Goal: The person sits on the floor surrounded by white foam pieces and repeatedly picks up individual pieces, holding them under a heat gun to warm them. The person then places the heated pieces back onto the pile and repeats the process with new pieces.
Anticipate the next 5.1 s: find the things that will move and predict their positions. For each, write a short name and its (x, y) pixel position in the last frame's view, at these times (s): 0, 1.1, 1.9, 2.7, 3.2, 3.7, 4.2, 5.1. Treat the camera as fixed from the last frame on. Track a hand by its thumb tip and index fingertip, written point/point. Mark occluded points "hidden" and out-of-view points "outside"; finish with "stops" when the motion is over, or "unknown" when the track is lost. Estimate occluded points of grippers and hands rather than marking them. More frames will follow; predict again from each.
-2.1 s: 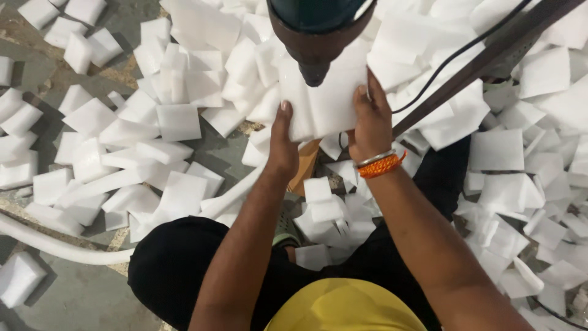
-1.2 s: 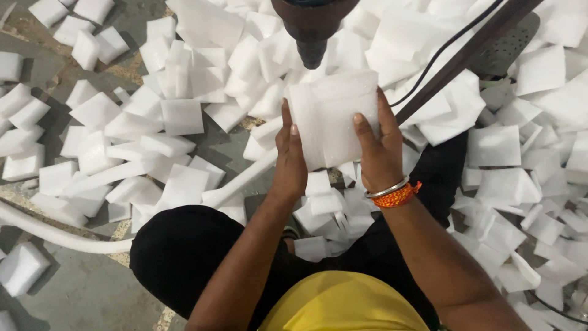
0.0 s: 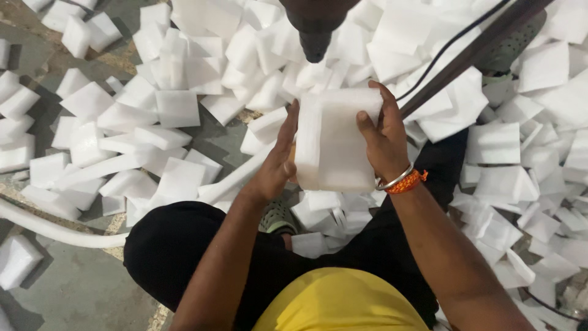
white foam corner block: (338, 140) (328, 105) (157, 157) hidden hidden hidden hidden hidden
white foam square: (268, 125) (268, 125) (268, 125) (268, 125) (267, 119) (281, 102) (322, 177) (358, 187)
left hand: (287, 166)/(291, 107) (288, 94)/(306, 85) (114, 166)/(113, 155) (264, 143)/(268, 123) (261, 141)/(261, 127) (244, 121)/(245, 96) (273, 204)/(282, 174) (325, 191)/(329, 166)
right hand: (358, 111)/(369, 84) (357, 63)/(360, 45) (315, 145)/(318, 124) (352, 211)/(356, 203) (342, 194)/(343, 188) (443, 146)/(454, 140) (456, 124)/(472, 121) (384, 182)/(385, 163)

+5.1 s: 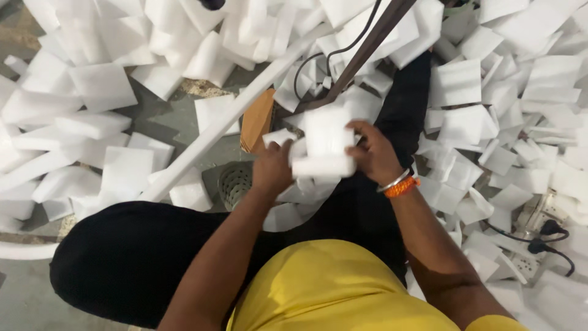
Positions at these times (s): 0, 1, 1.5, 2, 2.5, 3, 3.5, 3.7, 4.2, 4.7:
white foam square: (317, 166) (235, 117) (131, 148) (187, 141) (196, 131) (147, 34) (153, 16) (184, 76) (230, 153) (246, 91)
L-shaped white foam piece: (331, 131) (331, 124) (304, 133) (302, 124) (300, 123) (284, 48) (272, 30) (280, 61) (295, 111) (288, 110)
left hand: (288, 167)/(289, 139) (261, 115)/(250, 93) (261, 168)/(220, 85) (269, 143)/(231, 85) (252, 124)/(239, 87) (200, 32)/(236, 24) (179, 11)/outside (208, 60)/(200, 21) (275, 149)/(219, 81) (257, 117)/(223, 75)
right hand: (348, 152)/(348, 130) (338, 132)/(366, 93) (314, 133)/(333, 88) (322, 123)/(335, 78) (320, 119)/(323, 88) (306, 15)/outside outside (295, 40)/(299, 6) (317, 78)/(305, 69) (314, 103)/(321, 56)

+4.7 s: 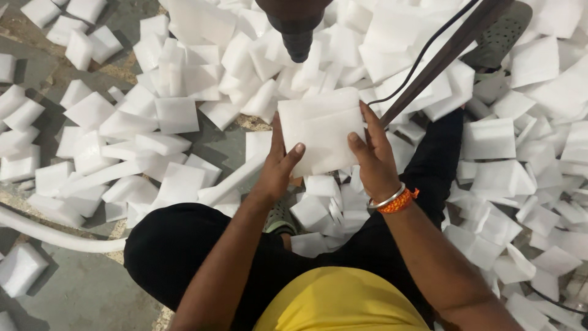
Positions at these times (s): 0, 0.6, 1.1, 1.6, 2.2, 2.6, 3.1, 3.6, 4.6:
white foam square: (317, 106) (291, 85) (290, 83) (296, 138) (295, 145) (280, 116) (284, 67) (280, 119) hidden
L-shaped white foam piece: (327, 141) (331, 70) (332, 73) (331, 135) (336, 145) (325, 122) (333, 67) (324, 124) hidden
left hand: (303, 143)/(278, 111) (274, 70)/(279, 58) (273, 74)/(271, 49) (295, 146)/(278, 115) (281, 147)/(293, 122) (279, 116)/(278, 82) (261, 19)/(292, 10) (270, 128)/(276, 96) (59, 163)/(48, 147)
right hand: (349, 135)/(357, 102) (349, 59)/(357, 29) (346, 72)/(359, 42) (347, 128)/(350, 106) (347, 122)/(358, 89) (349, 82)/(343, 66) (353, 19)/(349, 10) (353, 87)/(349, 60) (352, 166)/(349, 162)

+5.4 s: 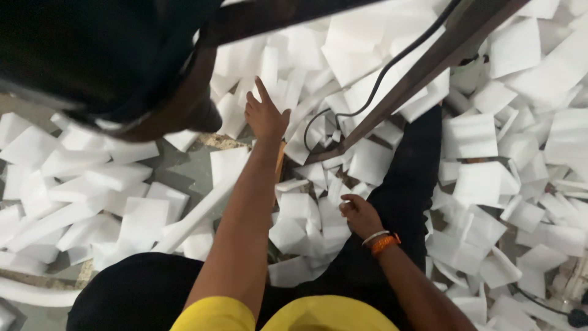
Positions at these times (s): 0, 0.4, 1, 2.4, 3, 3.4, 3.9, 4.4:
L-shaped white foam piece: (268, 70) (270, 79) (326, 166) (329, 164) (363, 189) (354, 182) (307, 188) (299, 186)
white foam square: hidden hidden hidden hidden hidden (296, 163) (258, 196) (255, 183)
left hand: (289, 111)/(256, 78) (270, 110)/(265, 99) (346, 212)/(347, 203) (317, 191)/(321, 188) (324, 153)/(332, 141) (301, 158)/(275, 141) (255, 213)/(243, 147) (269, 195)/(256, 146)
right hand: (341, 207)/(341, 199) (343, 206)/(342, 200) (352, 204)/(351, 196) (341, 188)/(343, 164) (376, 192)/(373, 186) (363, 189)/(374, 162) (319, 196)/(336, 149) (310, 188)/(327, 145)

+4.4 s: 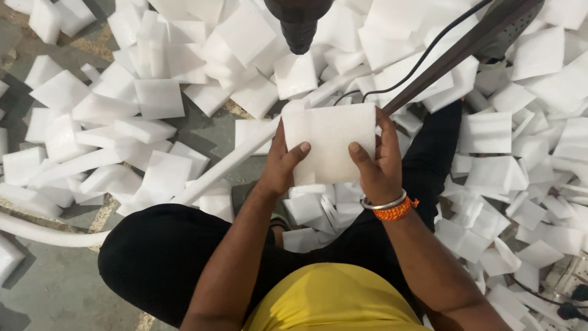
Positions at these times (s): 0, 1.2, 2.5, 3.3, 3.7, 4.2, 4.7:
L-shaped white foam piece: (341, 143) (334, 71) (331, 147) (331, 76) (334, 56) (329, 121) (343, 139)
white foam square: (296, 140) (283, 74) (315, 110) (283, 82) (282, 69) (289, 123) (307, 150)
left hand: (311, 149)/(298, 108) (257, 32)/(273, 10) (312, 167)/(271, 113) (276, 82)/(274, 54) (246, 45)/(261, 23) (278, 127)/(273, 95) (325, 197)/(287, 123)
right hand: (354, 144)/(371, 108) (358, 24)/(352, 8) (382, 124)/(366, 94) (351, 63)/(360, 37) (358, 24)/outside (341, 111)/(357, 80) (373, 128)/(352, 122)

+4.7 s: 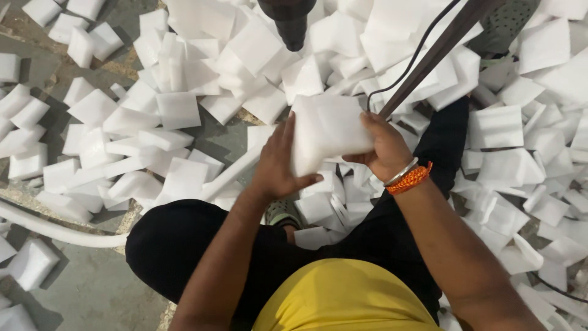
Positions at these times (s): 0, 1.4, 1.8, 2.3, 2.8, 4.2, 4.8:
L-shaped white foam piece: (338, 127) (332, 48) (321, 102) (292, 120) outside hidden hidden
white foam square: (306, 138) (283, 50) (279, 93) (248, 119) hidden hidden hidden
white foam square: (184, 180) (184, 180) (184, 180) (184, 180) (184, 180) (211, 197) (208, 209)
left hand: (322, 176)/(287, 113) (259, 6)/outside (274, 95)/(289, 83) (261, 131)/(242, 131) (72, 188)/(40, 185) (214, 218)/(202, 196) (222, 227)/(199, 231)
right hand: (365, 116)/(347, 114) outside (341, 51)/(344, 35) (314, 92)/(319, 66) (341, 149)/(342, 145) (342, 197)/(343, 193) (339, 197)/(340, 192)

